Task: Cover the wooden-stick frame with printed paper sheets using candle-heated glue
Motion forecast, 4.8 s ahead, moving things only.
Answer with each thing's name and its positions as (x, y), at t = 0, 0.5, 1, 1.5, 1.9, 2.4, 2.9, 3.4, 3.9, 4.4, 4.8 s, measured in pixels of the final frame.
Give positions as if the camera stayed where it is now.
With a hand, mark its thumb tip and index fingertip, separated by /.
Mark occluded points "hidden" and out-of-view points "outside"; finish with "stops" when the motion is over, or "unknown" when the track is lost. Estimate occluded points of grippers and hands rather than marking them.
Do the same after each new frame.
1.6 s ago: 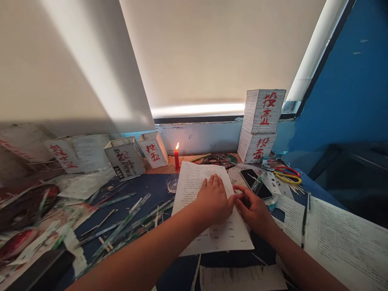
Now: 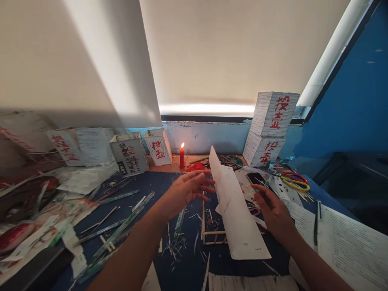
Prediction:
printed paper sheet: (235, 209) (243, 204) (242, 210) (235, 210) (234, 213) (232, 215) stops
translucent glue stick: (252, 191) (256, 162) (197, 145) (186, 146) stops
left hand: (205, 175)/(213, 174) (226, 204)/(226, 188) (229, 212)/(229, 193) (227, 211)/(227, 193) (226, 211)/(227, 195) (224, 209)/(227, 191) (223, 209)/(227, 194) (221, 206)/(225, 193) (199, 182)/(196, 186) (199, 186)/(200, 194) (199, 186)/(201, 194)
right hand: (256, 194)/(252, 187) (274, 165)/(266, 159) (201, 142)/(202, 146) (188, 143)/(190, 143) stops

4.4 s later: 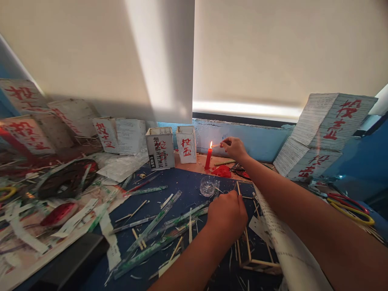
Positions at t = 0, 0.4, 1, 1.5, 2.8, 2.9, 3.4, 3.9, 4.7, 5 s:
translucent glue stick: (217, 145) (217, 145) (216, 145) (216, 145) (221, 146) (225, 145) (249, 174) (248, 179) (246, 183) (246, 182)
left hand: (239, 196)/(238, 205) (240, 197)/(239, 205) (239, 197)/(238, 206) (239, 197)/(238, 207) (241, 197)/(239, 207) (242, 198)/(241, 211) (266, 229)/(246, 258) (288, 252)/(242, 272) (263, 286)/(235, 275) (251, 286)/(246, 272)
right hand: (220, 144)/(221, 144) (220, 144)/(221, 144) (219, 144)/(221, 144) (219, 144)/(221, 144) (226, 141)/(227, 144) (231, 142)/(232, 147) (258, 171)/(257, 172) (257, 176)/(256, 176) (255, 180)/(253, 180) (254, 179)/(252, 179)

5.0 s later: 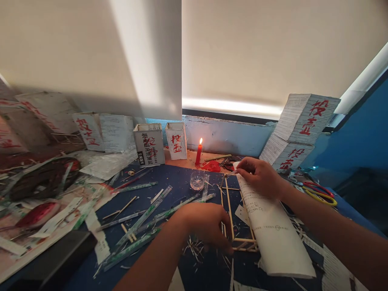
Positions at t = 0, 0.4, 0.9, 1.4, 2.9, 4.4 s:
translucent glue stick: (231, 174) (230, 173) (235, 179) (232, 175) (236, 192) (234, 190)
left hand: (232, 260)/(228, 250) (227, 249)/(226, 253) stops
right hand: (238, 171)/(237, 171) (238, 170)/(237, 171) (241, 176)/(240, 178) (239, 173)/(238, 173) (246, 189)/(244, 191) (245, 188)/(241, 189)

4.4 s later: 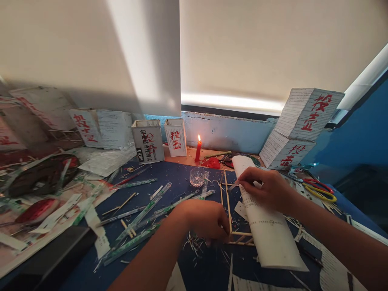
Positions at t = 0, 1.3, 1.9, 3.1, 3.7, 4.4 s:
printed paper sheet: (268, 225) (268, 225) (268, 225) hidden (252, 188) (254, 200)
translucent glue stick: (233, 186) (235, 194) (235, 203) (216, 146) (213, 137) (203, 139)
right hand: (244, 185)/(241, 185) (250, 196)/(240, 195) (251, 202)/(242, 202) (222, 145)/(221, 145) (216, 135)/(218, 135) (206, 138)/(208, 138)

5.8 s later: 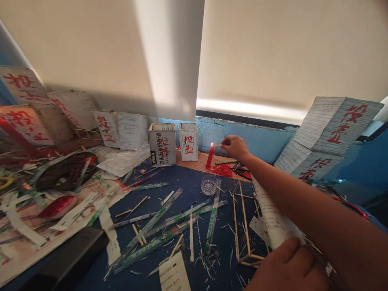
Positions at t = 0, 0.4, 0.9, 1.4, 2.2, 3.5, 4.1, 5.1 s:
printed paper sheet: (275, 220) (275, 220) (275, 220) (274, 220) (273, 211) (266, 192) stops
translucent glue stick: (218, 145) (218, 145) (218, 145) (218, 145) (236, 161) (255, 215) (255, 236) (257, 241)
left hand: (342, 277)/(325, 273) (341, 281)/(326, 275) (340, 279)/(327, 274) (340, 278)/(327, 276) (328, 278)/(314, 258) (326, 282)/(319, 269) (331, 287)/(318, 274) (323, 285)/(319, 266)
right hand: (221, 145)/(223, 145) (221, 145)/(223, 145) (221, 145)/(223, 146) (221, 145)/(223, 145) (243, 158)/(244, 159) (266, 213)/(264, 214) (270, 230)/(265, 233) (270, 237)/(266, 241)

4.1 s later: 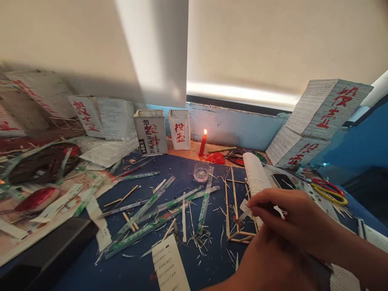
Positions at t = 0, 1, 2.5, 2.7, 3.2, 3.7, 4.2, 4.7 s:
printed paper sheet: (257, 178) (257, 178) (254, 178) (255, 173) (269, 185) (268, 212) (255, 211) (252, 211)
translucent glue stick: (243, 216) (244, 220) (243, 216) (241, 200) (336, 170) (288, 190) (294, 190) (296, 191)
left hand: (309, 254)/(299, 244) (302, 253)/(300, 238) (301, 252)/(299, 237) (314, 254)/(305, 233) (324, 266)/(326, 224) (268, 225)/(254, 195) (265, 198)/(238, 173) (263, 195)/(238, 169)
right hand: (257, 210)/(252, 212) (257, 215)/(253, 219) (256, 210)/(251, 211) (252, 198)/(249, 197) (352, 174)/(351, 173) (295, 192)/(294, 189) (303, 192)/(299, 189) (304, 192)/(300, 190)

